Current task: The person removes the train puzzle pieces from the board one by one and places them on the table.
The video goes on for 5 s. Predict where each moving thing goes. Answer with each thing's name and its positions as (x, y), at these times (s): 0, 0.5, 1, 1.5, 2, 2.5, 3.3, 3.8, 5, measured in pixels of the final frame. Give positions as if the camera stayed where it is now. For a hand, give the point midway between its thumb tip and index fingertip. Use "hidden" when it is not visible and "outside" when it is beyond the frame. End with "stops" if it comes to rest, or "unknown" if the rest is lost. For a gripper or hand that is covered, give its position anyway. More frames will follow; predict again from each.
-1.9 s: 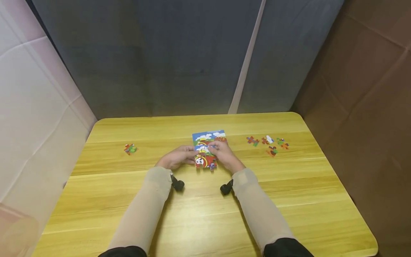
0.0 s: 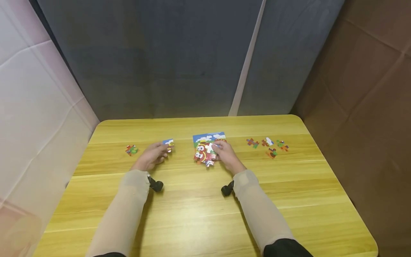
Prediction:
blue sky corner puzzle piece: (168, 145) (157, 141) (151, 142) stops
left hand: (162, 146) (149, 141) (143, 142) (142, 145) (139, 146) (143, 139) (186, 151) (190, 157) (188, 156)

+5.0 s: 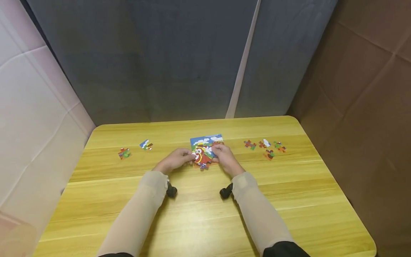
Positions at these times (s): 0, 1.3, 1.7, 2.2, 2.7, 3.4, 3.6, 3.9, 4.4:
blue and green puzzle piece with white cloud: (210, 150) (210, 150) (212, 148) (222, 144) (233, 137) (236, 134) stops
right hand: (203, 148) (201, 148) (203, 146) (214, 141) (225, 137) stops

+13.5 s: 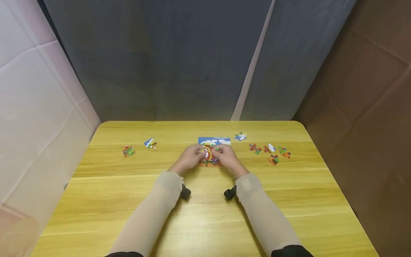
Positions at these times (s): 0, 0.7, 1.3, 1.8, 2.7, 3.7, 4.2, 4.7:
puzzle piece with train face: (207, 153) (208, 154) (206, 154) (206, 153) (203, 153) (181, 151) (160, 155) (145, 154)
left hand: (198, 153) (199, 154) (197, 153) (199, 156) (196, 153) (173, 151) (151, 154) (133, 157)

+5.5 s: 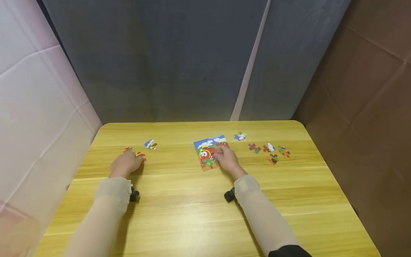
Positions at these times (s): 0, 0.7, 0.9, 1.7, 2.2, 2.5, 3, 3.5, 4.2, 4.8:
red puzzle piece with purple wheel: (214, 154) (214, 154) (214, 153) (209, 150) (183, 149) (172, 150) (162, 151) (157, 153) (154, 155) (153, 155)
left hand: (132, 158) (190, 149) (200, 150) (195, 147) (171, 146) (160, 148) (151, 149) (144, 153) (140, 157) (139, 158)

